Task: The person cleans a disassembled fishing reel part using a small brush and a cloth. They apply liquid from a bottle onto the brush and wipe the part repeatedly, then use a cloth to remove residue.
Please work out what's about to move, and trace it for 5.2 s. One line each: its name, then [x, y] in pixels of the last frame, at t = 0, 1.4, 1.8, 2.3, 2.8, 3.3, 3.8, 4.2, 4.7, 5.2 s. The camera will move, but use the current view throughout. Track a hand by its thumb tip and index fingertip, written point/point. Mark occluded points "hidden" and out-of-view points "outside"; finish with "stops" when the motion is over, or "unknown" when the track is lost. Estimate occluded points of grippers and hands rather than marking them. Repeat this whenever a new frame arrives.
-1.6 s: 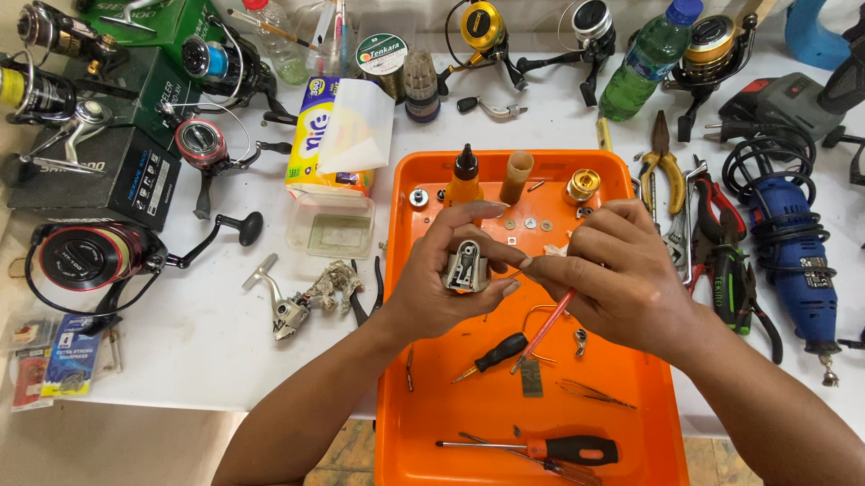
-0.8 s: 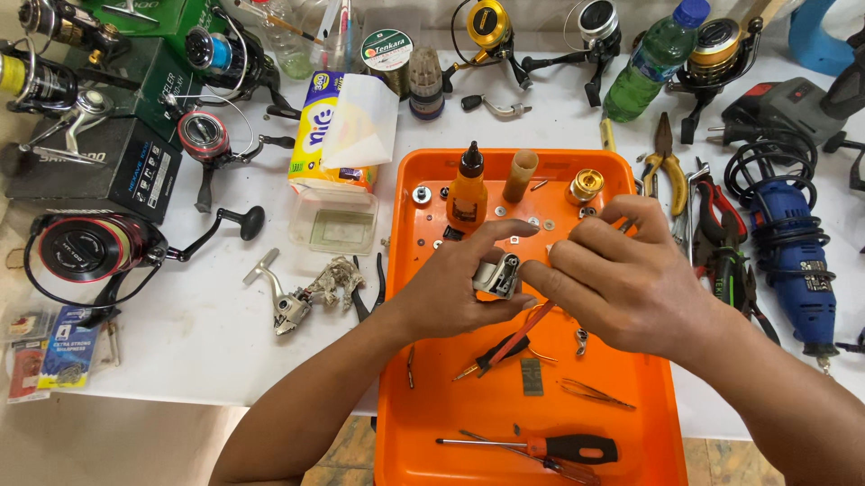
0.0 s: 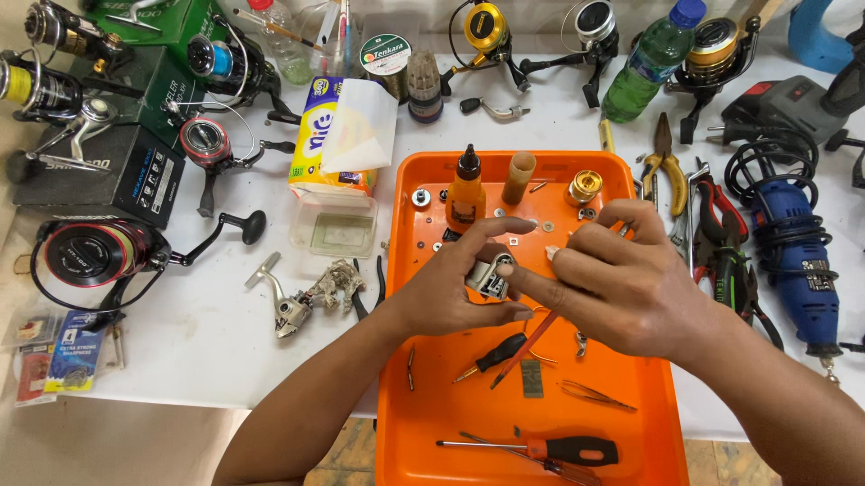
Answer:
silver fishing reel body part: [491, 275] [441, 228] [444, 234] [414, 222] [401, 221] [397, 221] [394, 220] [397, 221] [424, 233] [478, 269]
thin red-handled paintbrush: [558, 308] [615, 171] [627, 175] [565, 261] [506, 302] [502, 297] [508, 293] [510, 297] [546, 279] [577, 252]
left hand: [526, 314]/[533, 227] [429, 230]/[458, 183] [448, 240]/[464, 185] [404, 227]/[431, 169] [394, 231]/[423, 168] [429, 242]/[418, 170] [432, 239]/[416, 167] [435, 241]/[418, 170] [469, 253]/[447, 175] [517, 309]/[511, 209]
right hand: [540, 265]/[514, 266] [610, 205]/[597, 168] [627, 194]/[637, 163] [542, 271]/[536, 262] [495, 306]/[497, 306] [493, 308]/[501, 304] [499, 299]/[512, 294] [506, 302]/[521, 301] [525, 288]/[524, 283] [545, 273]/[562, 248]

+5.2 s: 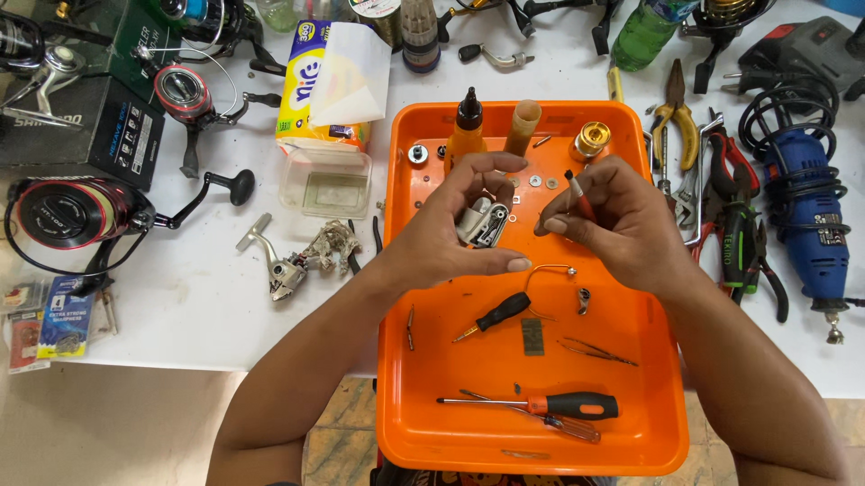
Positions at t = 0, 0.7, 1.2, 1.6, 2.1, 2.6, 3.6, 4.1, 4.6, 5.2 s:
silver fishing reel body part: [481, 223] [484, 223] [486, 227] [497, 252] [491, 252] [491, 240] [481, 221] [470, 210] [455, 194] [447, 190]
thin red-handled paintbrush: [585, 205] [575, 213] [582, 214] [584, 212] [580, 220] [568, 224] [580, 230] [594, 167] [682, 93] [524, 53]
tiny thin metal washer: hidden [532, 228] hidden hidden hidden [534, 240] [536, 230] [527, 213] [510, 191] [500, 180]
left hand: [523, 264]/[517, 158] [527, 238]/[525, 214] [529, 235]/[525, 231] [539, 269]/[534, 262] [542, 264]/[525, 264] [546, 245]/[531, 234] [532, 235]/[528, 228] [519, 215]/[517, 207] [500, 193]/[495, 192] [491, 183]/[488, 183]
right hand: [551, 228]/[569, 201] [547, 227]/[566, 209] [555, 221]/[570, 212] [556, 228]/[567, 218] [559, 237]/[567, 225] [543, 238]/[553, 226] [544, 230]/[548, 223] [590, 189]/[564, 162] [636, 91]/[611, 72] [517, 83]/[526, 87]

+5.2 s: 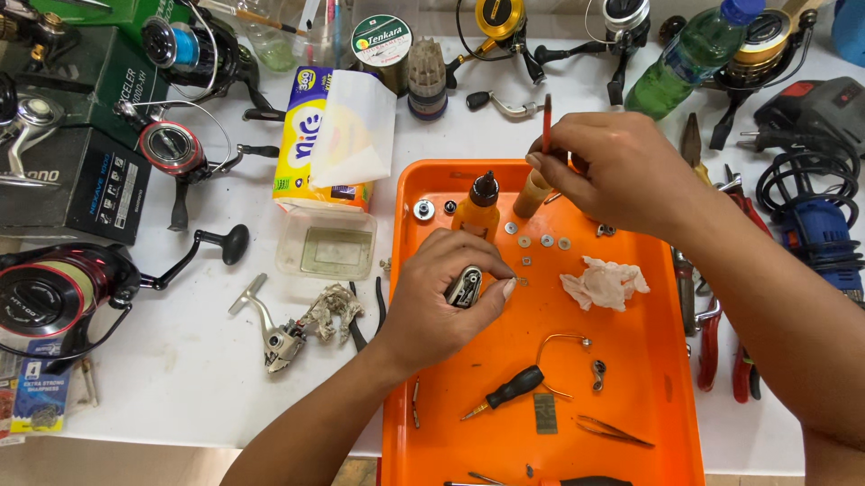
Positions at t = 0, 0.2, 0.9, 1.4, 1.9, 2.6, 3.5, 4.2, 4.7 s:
silver fishing reel body part: [464, 286] [464, 289] [468, 292] [479, 314] [484, 323] [483, 316] [486, 333] [489, 343] [483, 330]
thin red-handled paintbrush: [546, 128] [537, 136] [728, 259] [750, 296] [746, 315] [678, 461] [754, 313] [734, 296] [746, 318]
tiny thin metal washer: [522, 279] [521, 281] [529, 290] [540, 311] [546, 318] [537, 314] [552, 330] [555, 344] [550, 340]
left hand: [512, 281]/[508, 281] [513, 282]/[508, 282] [519, 290]/[518, 289] [533, 310]/[532, 313] [537, 319]/[532, 320] [532, 311]/[524, 312] [535, 327]/[537, 330] [545, 340]/[542, 340] [538, 332]/[536, 336]
right hand: [537, 159]/[546, 162] [535, 165]/[547, 169] [654, 264]/[633, 255] [654, 302]/[636, 292] [651, 316]/[630, 306] [609, 406]/[595, 400] [689, 308]/[658, 299] [676, 303]/[647, 301] [675, 317]/[626, 317]

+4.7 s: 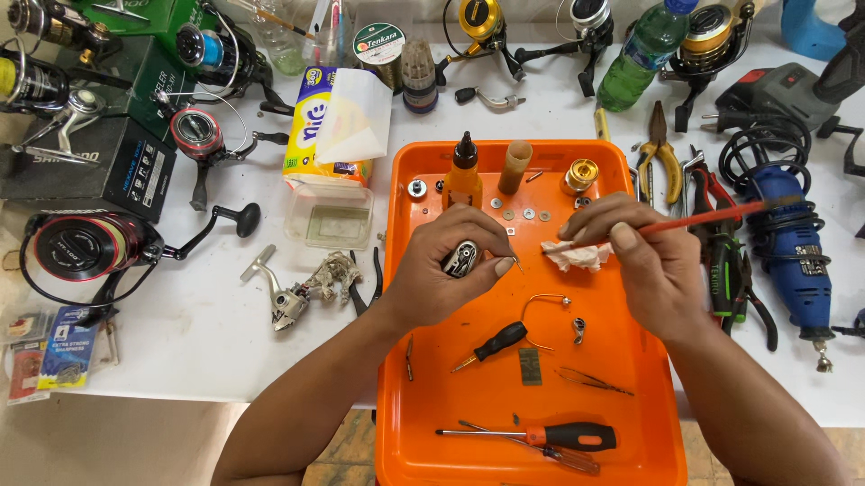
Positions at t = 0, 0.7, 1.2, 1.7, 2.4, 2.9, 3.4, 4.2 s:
silver fishing reel body part: [461, 259] [464, 259] [468, 263] [465, 261] [472, 267] [456, 246] [462, 250] [482, 255]
thin red-handled paintbrush: [676, 225] [583, 265] [586, 268] [574, 252] [557, 258] [552, 287] [549, 282] [519, 269]
tiny thin metal washer: [519, 265] [521, 260] [521, 267] [524, 255] [524, 256] [519, 245] [525, 238] hidden
left hand: [509, 259]/[507, 262] [514, 264]/[515, 257] [522, 273]/[519, 265] [518, 264]/[514, 249] [516, 256]/[514, 252] [508, 241]/[503, 240] [514, 248]/[508, 242] [522, 262]/[514, 223]
right hand: [617, 228]/[584, 243] [528, 262]/[522, 252] [527, 271]/[526, 265] [534, 252]/[535, 244] [529, 256]/[534, 250] [532, 239]/[535, 246] [543, 232]/[538, 241] [511, 238]/[514, 247]

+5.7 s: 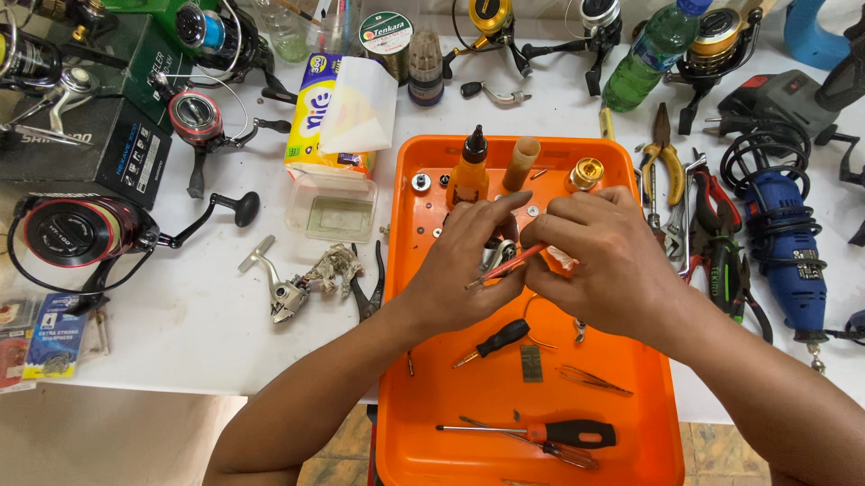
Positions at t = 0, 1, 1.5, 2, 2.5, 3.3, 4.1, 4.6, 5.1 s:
silver fishing reel body part: [497, 257] [492, 249] [497, 251] [498, 254] [488, 247] stops
thin red-handled paintbrush: [520, 258] [564, 253] [694, 276] [667, 284] [717, 189] [562, 78] [655, 85] [565, 77] [563, 78]
left hand: [523, 264]/[529, 195] [534, 263]/[511, 182] [534, 267]/[520, 213] [532, 266]/[519, 218] [521, 256]/[508, 212] [517, 260]/[508, 214] [517, 255]/[503, 208] stops
right hand: [528, 249]/[534, 254] [563, 244]/[545, 233] [631, 265]/[592, 254] [606, 277]/[566, 263] [674, 178]/[642, 176] [531, 91]/[538, 114] [632, 70]/[602, 119] [538, 80]/[543, 105] [533, 88]/[539, 109]

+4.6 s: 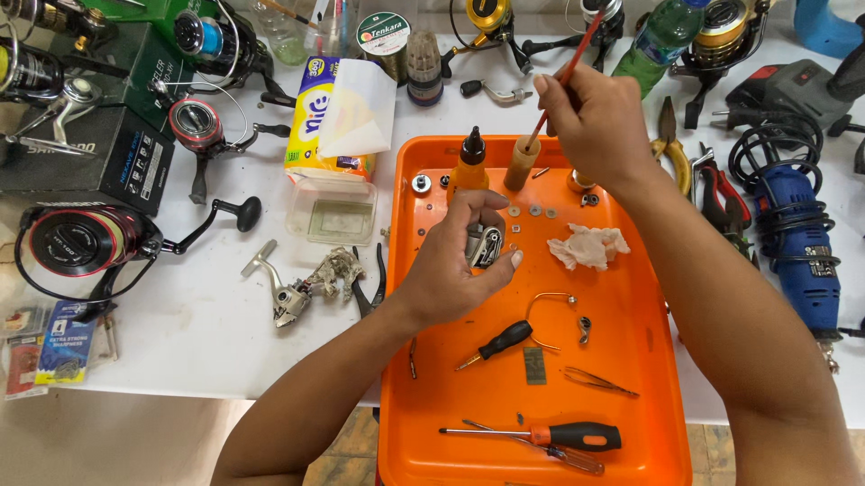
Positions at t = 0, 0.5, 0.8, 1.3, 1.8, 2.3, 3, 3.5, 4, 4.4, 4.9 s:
thin red-handled paintbrush: [566, 74] [564, 75] [565, 79] [644, 74] [656, 162] [644, 237] [650, 231] [655, 207] [666, 204] [679, 216] [665, 257]
right hand: [538, 78]/[545, 103] [533, 86]/[541, 107] [539, 83]/[544, 107] [626, 54]/[597, 111] [614, 164]/[586, 192] [568, 233]/[563, 228] [575, 226]/[565, 234] [590, 212]/[571, 217] [602, 208]/[580, 218] [624, 215]/[592, 197] [585, 257]/[568, 248]

